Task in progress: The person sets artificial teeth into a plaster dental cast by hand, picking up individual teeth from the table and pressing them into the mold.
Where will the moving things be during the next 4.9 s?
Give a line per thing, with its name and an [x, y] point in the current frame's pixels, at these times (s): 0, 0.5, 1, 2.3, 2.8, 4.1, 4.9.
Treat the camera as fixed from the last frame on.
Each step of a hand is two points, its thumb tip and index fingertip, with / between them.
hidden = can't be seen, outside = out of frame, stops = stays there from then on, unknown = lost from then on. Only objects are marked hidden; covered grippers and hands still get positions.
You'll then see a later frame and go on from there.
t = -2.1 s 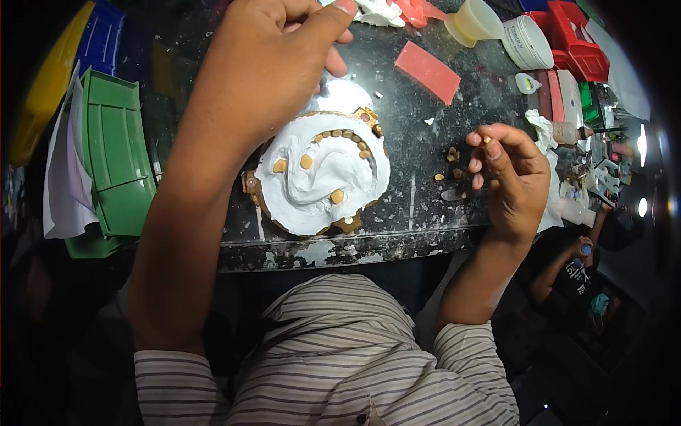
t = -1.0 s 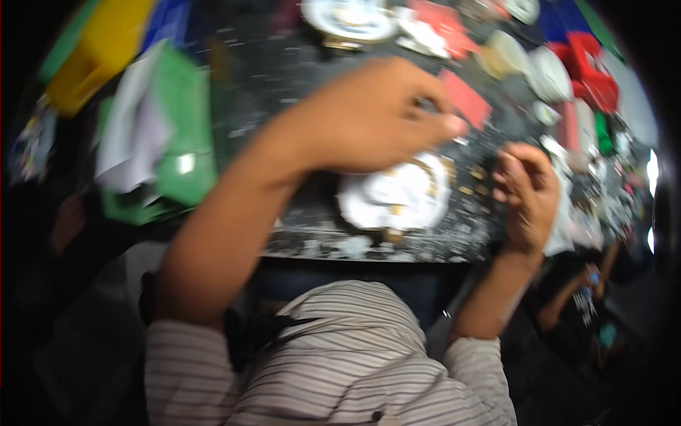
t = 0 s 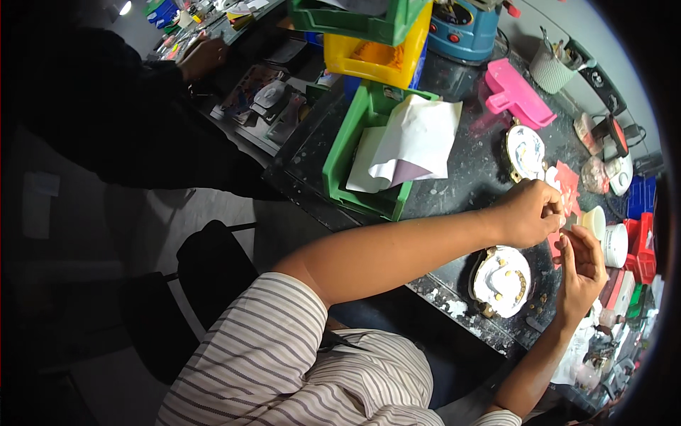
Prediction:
left hand: [559, 223]/[555, 223] [555, 229]/[551, 235] [557, 225]/[552, 230] [541, 238]/[538, 230] stops
right hand: [566, 238]/[573, 224] [564, 241]/[574, 226] [569, 244]/[580, 229] [517, 299]/[529, 275] [519, 292]/[533, 268] [522, 297]/[527, 275] [508, 306]/[514, 290]

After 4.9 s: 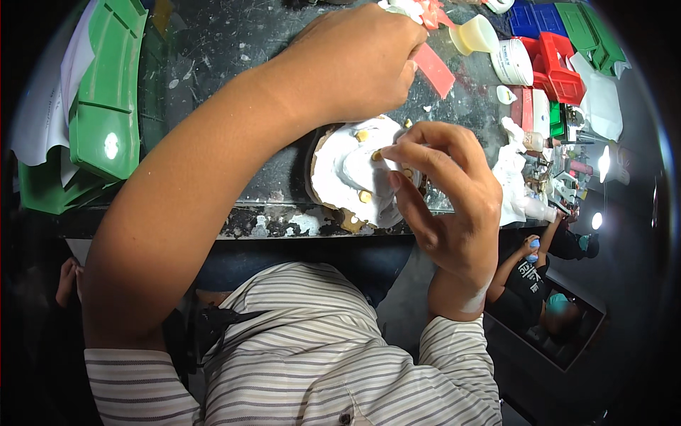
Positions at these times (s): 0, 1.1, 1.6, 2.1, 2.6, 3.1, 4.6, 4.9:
brass dental flask with white plaster mold: [359, 174] [359, 174] [359, 174] [359, 174] [362, 174] [354, 173] [343, 169] [343, 168]
left hand: [407, 57]/[394, 61] [409, 56]/[399, 58] [408, 58]/[397, 59] [408, 106]/[410, 101] [371, 153]/[408, 138] [365, 156]/[393, 140] [388, 134]/[398, 133] [388, 134]/[395, 132]
right hand: [398, 179]/[397, 155] [401, 180]/[393, 148] [395, 183]/[392, 151] [464, 181]/[476, 167] [477, 177]/[489, 169] [470, 182]/[483, 174] [359, 221]/[391, 164] [343, 213]/[380, 153]

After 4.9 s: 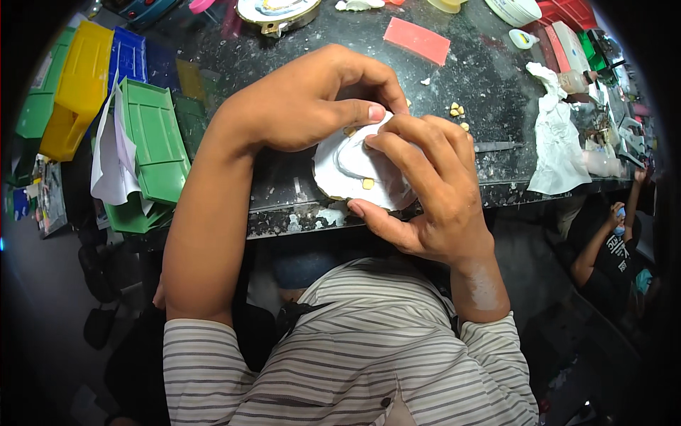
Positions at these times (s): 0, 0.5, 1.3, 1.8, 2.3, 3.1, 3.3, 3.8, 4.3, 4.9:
brass dental flask with white plaster mold: [359, 162] [361, 162] [364, 162] [366, 162] [366, 155] [366, 153] [365, 154] [362, 148] [362, 143] [369, 157]
right hand: [365, 202]/[375, 141] [367, 199]/[378, 141] [382, 186]/[389, 155] [380, 187]/[388, 159] [373, 169]/[374, 136] [357, 152]/[357, 114] [358, 152]/[363, 121] [360, 135]/[374, 117] [360, 124]/[384, 106] [395, 148]/[418, 124]

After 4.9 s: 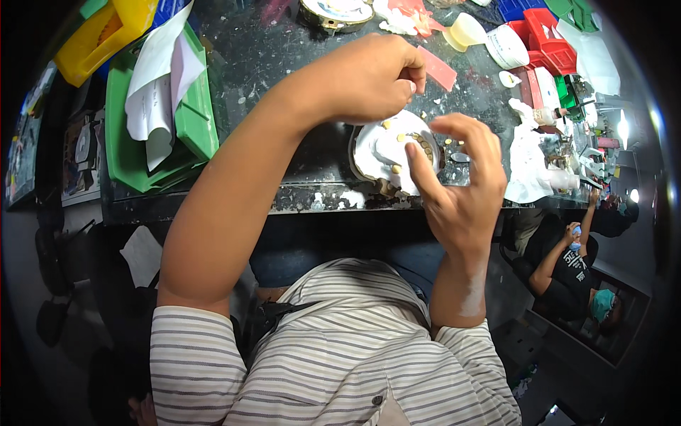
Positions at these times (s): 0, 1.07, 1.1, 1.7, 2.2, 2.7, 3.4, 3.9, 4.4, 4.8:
small yellowish artificial tooth: hidden [455, 135] [455, 135] [455, 135] [455, 135] [455, 135] [462, 128] [479, 124] [477, 128] [471, 128]
left hand: [409, 93]/[412, 91] [367, 136]/[387, 114] [368, 135]/[386, 113] [380, 150]/[382, 117] [374, 138]/[379, 112] [385, 124]/[393, 109] [379, 117]/[395, 109] [392, 106]/[400, 96] [388, 109]/[389, 99] [405, 93]/[406, 87]
right hand: [417, 148]/[438, 131] [488, 179]/[497, 165] [488, 180]/[497, 166] [498, 197]/[498, 179] [488, 175]/[502, 168] [488, 154]/[493, 146] [468, 130]/[470, 129] [487, 125]/[481, 113] [485, 132]/[472, 117] [477, 135]/[466, 119]

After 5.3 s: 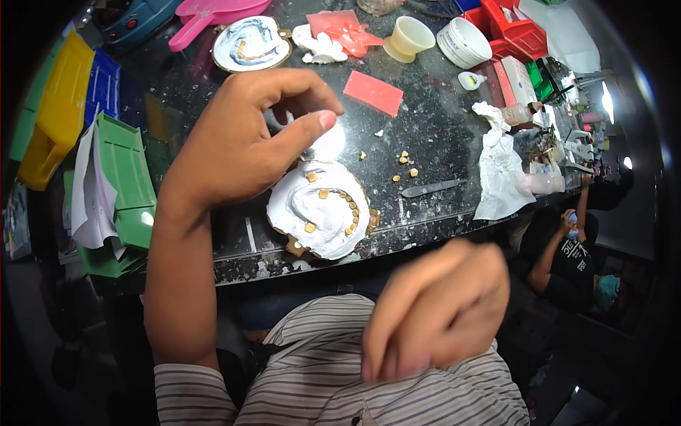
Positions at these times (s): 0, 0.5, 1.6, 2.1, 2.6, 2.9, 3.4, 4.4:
small yellowish artificial tooth: [383, 112] [347, 65] [330, 78] hidden hidden hidden hidden hidden
left hand: [329, 120]/[332, 112] [338, 83]/[343, 70] [329, 83]/[336, 72] [353, 83]/[359, 88] [350, 81]/[356, 88] [348, 76]/[355, 83] [352, 80]/[357, 83] [343, 86]/[344, 88]
right hand: [422, 350]/[405, 359] [355, 76]/[354, 62] [347, 86]/[351, 70] [363, 85]/[369, 77] [371, 81]/[371, 76] [378, 75]/[381, 70] [367, 82]/[369, 72] [362, 87]/[360, 77]

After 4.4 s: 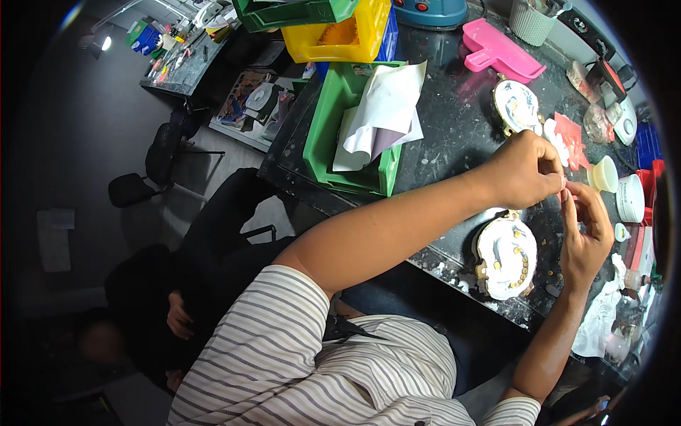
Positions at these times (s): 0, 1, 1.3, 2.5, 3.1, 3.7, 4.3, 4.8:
brass dental flask with white plaster mold: [505, 258] [505, 258] [505, 258] [546, 214] [546, 215] [547, 214] [538, 206] [553, 197]
small yellowish artificial tooth: hidden [571, 184] [572, 190] [562, 199] [564, 205] [562, 207] [557, 201] [577, 187]
left hand: [557, 186]/[556, 187] [556, 150]/[545, 150] [491, 285]/[499, 212] [518, 238]/[564, 192] [517, 236]/[562, 200] [517, 233]/[561, 201] [506, 229]/[551, 183] [535, 257]/[533, 111]
right hand: [565, 195]/[568, 186] [573, 193]/[576, 191] [574, 198]/[575, 196] [569, 204]/[582, 187] [571, 211]/[583, 197] [567, 208]/[581, 193] [544, 225]/[569, 186] [525, 254]/[586, 180]

